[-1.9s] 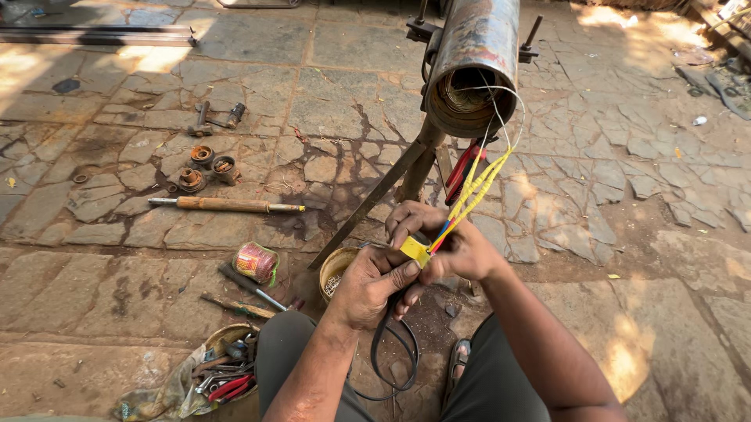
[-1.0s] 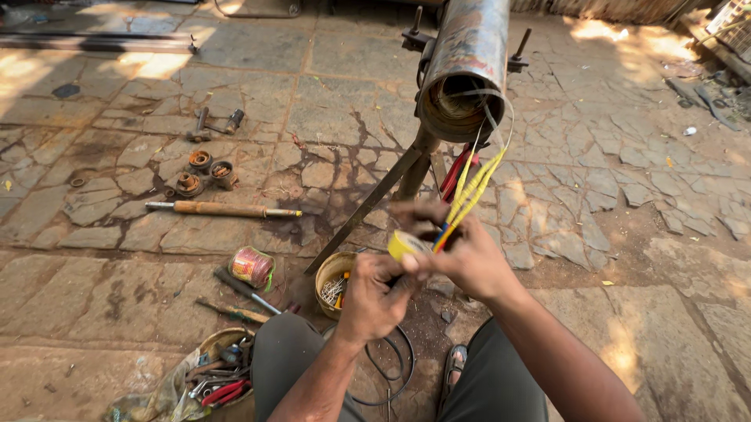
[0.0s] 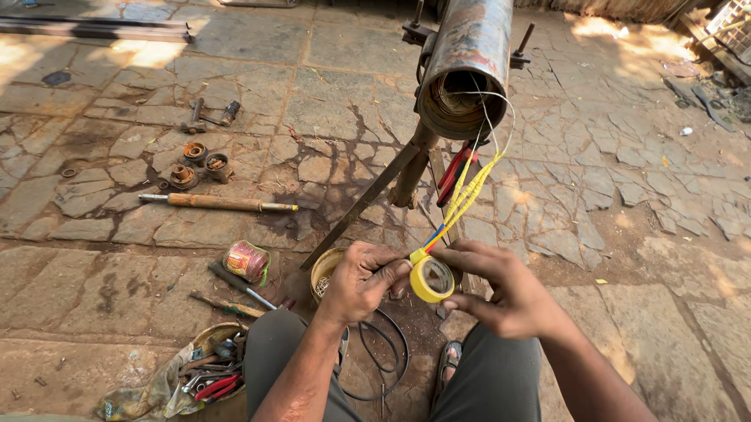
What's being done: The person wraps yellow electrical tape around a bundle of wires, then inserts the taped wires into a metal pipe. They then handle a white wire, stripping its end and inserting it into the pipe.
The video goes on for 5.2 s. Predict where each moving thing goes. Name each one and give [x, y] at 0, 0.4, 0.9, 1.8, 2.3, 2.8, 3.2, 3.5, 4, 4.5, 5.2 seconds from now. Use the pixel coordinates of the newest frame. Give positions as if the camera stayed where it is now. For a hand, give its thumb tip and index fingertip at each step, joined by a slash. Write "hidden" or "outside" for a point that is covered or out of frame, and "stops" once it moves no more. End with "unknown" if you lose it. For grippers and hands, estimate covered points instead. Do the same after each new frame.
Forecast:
yellow electrical tape roll: [432, 279] [416, 260] [433, 252] [437, 262] [416, 239] [427, 256] [436, 238] [431, 253] [457, 248] [434, 232] [439, 230]
black cable with yellow-taped wire bundle: [452, 219] [463, 214] [449, 219] [451, 216] [455, 216] [456, 214] [460, 214] [463, 212] [458, 214] [456, 208] [457, 203]
left hand: [412, 265]/[415, 274] [415, 270]/[427, 265] [408, 269]/[419, 276] [411, 267]/[417, 255] [418, 269]/[422, 269] [428, 266]/[432, 252] [422, 260]/[426, 248] [432, 266]/[437, 254] [424, 256]/[428, 236] [427, 250]/[427, 238] [425, 241]/[423, 230]
right hand: [448, 309]/[435, 251] [423, 293]/[411, 237] [436, 274]/[421, 241] [452, 277]/[456, 268] [428, 259]/[403, 224] [436, 282]/[438, 264] [441, 265]/[418, 233] [441, 277]/[439, 253] [455, 273]/[437, 237] [440, 266]/[413, 228] [447, 254]/[424, 220]

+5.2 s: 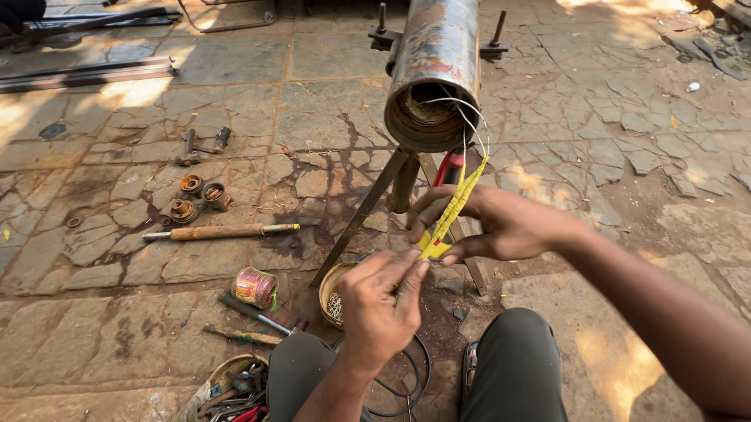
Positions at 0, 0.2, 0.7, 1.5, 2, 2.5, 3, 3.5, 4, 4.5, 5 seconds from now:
yellow electrical tape roll: [434, 245] [451, 265] [435, 241] [445, 243] [429, 230] [424, 224] [427, 231] [456, 223] [419, 209] [429, 201] [439, 203]
black cable with yellow-taped wire bundle: [449, 215] [447, 219] [449, 210] [444, 207] [445, 203] [443, 195] [445, 199] [442, 201] [442, 197] [436, 186] [427, 194]
left hand: [421, 260]/[418, 248] [420, 263]/[421, 247] [422, 254]/[419, 241] [417, 257]/[417, 239] [423, 251]/[419, 238] [429, 244]/[429, 239] [431, 241]/[434, 226] [421, 237]/[419, 223] [437, 234]/[428, 227] [430, 232]/[432, 225] [417, 226]/[412, 214]
right hand: [446, 271]/[418, 236] [469, 295]/[451, 249] [441, 267]/[412, 233] [455, 258]/[450, 238] [441, 255]/[409, 225] [403, 219]/[387, 197] [444, 248]/[432, 213] [466, 246]/[443, 209] [438, 228]/[400, 202] [441, 214]/[421, 194] [448, 219]/[416, 191]

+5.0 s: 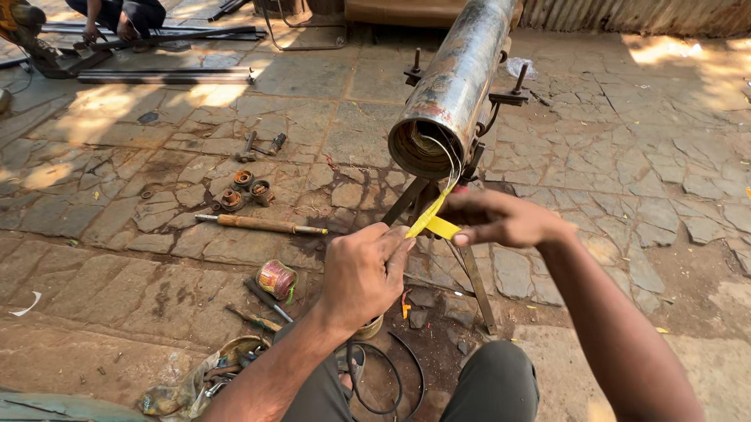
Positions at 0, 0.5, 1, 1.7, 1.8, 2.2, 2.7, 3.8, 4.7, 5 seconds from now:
yellow electrical tape roll: [442, 227] [418, 217] stops
black cable with yellow-taped wire bundle: [427, 216] [433, 218] [424, 235] [454, 236] [451, 235] [443, 233] [458, 231] [447, 224] [448, 192] [384, 279]
left hand: [413, 242]/[412, 231] [427, 256]/[422, 249] [432, 161]/[441, 138] [440, 137]/[448, 127] [437, 135]/[439, 126] [454, 148]/[446, 140] [472, 157]/[472, 145] [478, 179]/[478, 192] [456, 201]/[436, 204] [439, 200]/[423, 205]
right hand: [449, 243]/[427, 214] [454, 167]/[456, 154] [468, 175]/[475, 164] [447, 235]/[485, 197] [445, 236]/[488, 196] [438, 239]/[475, 199] [452, 236]/[494, 198] [441, 240]/[457, 213] [422, 241]/[435, 241] [449, 237]/[447, 224]

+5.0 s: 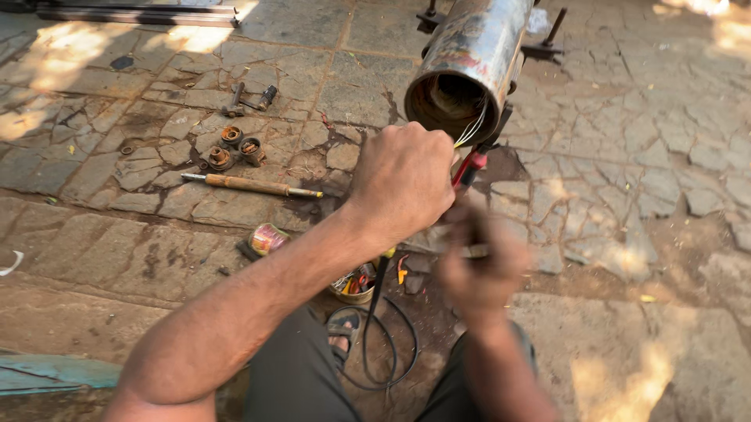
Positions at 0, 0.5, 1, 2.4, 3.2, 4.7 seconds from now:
yellow electrical tape roll: [434, 188] [434, 188] [434, 188] [434, 188] [446, 183] [445, 162]
black cable with yellow-taped wire bundle: [388, 251] [450, 191] [462, 171] [430, 178] [440, 156] [453, 161]
left hand: [452, 165]/[434, 171] [467, 194]/[449, 155] [462, 198]/[448, 176] [432, 191]/[417, 192] [418, 190]/[416, 194] [440, 174]/[432, 181]
right hand: [462, 208]/[461, 194] [502, 130]/[499, 93] [536, 152]/[473, 135] [480, 165]/[428, 160] [447, 211]/[433, 183] [446, 183]/[427, 148]

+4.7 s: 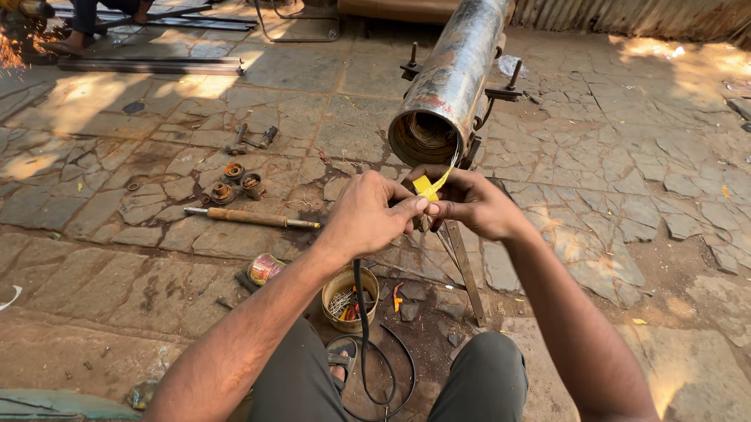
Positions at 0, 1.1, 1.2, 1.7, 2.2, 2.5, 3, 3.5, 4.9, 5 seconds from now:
yellow electrical tape roll: [425, 188] [433, 202] [433, 200] [418, 171] [415, 158] [438, 200] [437, 175] [420, 153] [425, 174] [436, 193]
black cable with yellow-taped wire bundle: [434, 188] [420, 185] [420, 185] [410, 190] [412, 186] [418, 187] [418, 188] [420, 180] stops
left hand: [423, 199]/[417, 206] [409, 193]/[411, 186] [410, 193]/[415, 182] [416, 192]/[409, 184] [414, 192]/[407, 189] [419, 190]/[413, 185] [418, 195]/[410, 192] [420, 187]/[410, 181] stops
right hand: [429, 208]/[412, 177] [442, 195]/[442, 177] [446, 197]/[443, 185] [445, 183]/[425, 153] [426, 173]/[424, 141] [446, 206]/[431, 175] [439, 187]/[438, 178] [436, 184]/[438, 143] [456, 194]/[434, 163] [457, 193]/[438, 165]

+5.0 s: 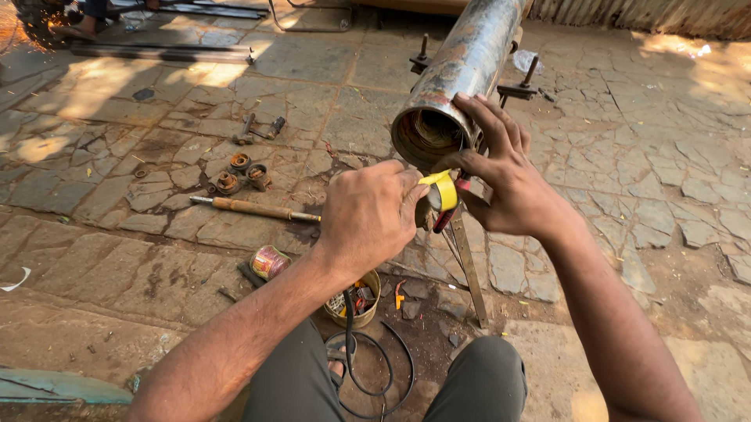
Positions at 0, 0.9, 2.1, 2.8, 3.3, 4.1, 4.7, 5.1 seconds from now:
yellow electrical tape roll: [441, 192] [528, 171] [372, 313] hidden hidden hidden [348, 265] hidden
black cable with yellow-taped wire bundle: [428, 179] [520, 191] [468, 253] [447, 237] [471, 236] [469, 237] [478, 200] [464, 182]
left hand: [426, 187]/[417, 183] [483, 212]/[475, 210] [324, 239]/[352, 258] [391, 172]/[376, 135] [464, 119]/[460, 106] [480, 139]/[467, 125] [437, 234]/[458, 199] [434, 189]/[441, 171]
right hand: [463, 193]/[444, 163] [535, 168]/[536, 173] [354, 313]/[371, 296] [426, 273]/[450, 246] [447, 267]/[479, 234] [445, 261]/[479, 235] [521, 189]/[528, 174] [514, 171]/[522, 158]

